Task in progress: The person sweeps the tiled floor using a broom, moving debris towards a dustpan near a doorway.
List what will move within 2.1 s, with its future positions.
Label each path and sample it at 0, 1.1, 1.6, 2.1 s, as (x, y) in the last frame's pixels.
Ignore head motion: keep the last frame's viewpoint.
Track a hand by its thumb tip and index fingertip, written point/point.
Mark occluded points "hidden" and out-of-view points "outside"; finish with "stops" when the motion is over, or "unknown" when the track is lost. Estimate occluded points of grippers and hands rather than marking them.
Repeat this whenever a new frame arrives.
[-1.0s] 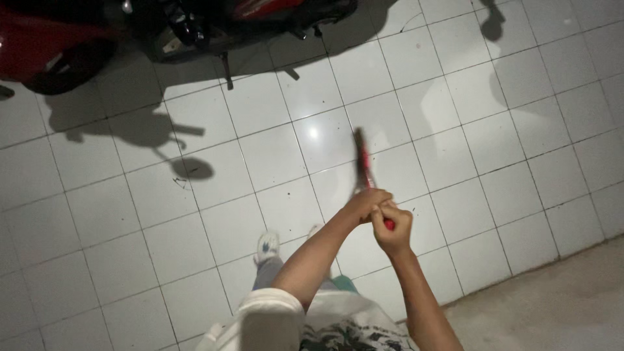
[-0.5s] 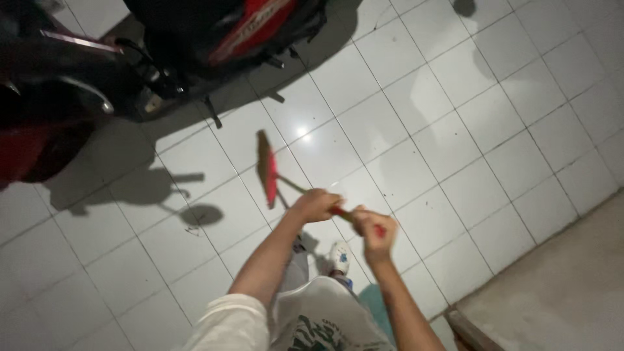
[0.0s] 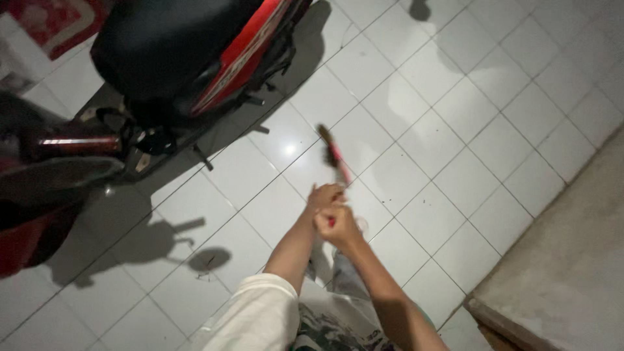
broom with red head and brown bristles: (337, 174) (382, 79) (353, 16) (397, 28)
left hand: (343, 202)/(339, 197) (407, 95)/(403, 104) (385, 47)/(384, 47) (399, 73)/(399, 68)
right hand: (320, 214)/(326, 223) (404, 92)/(407, 104) (389, 32)/(390, 40) (395, 44)/(394, 47)

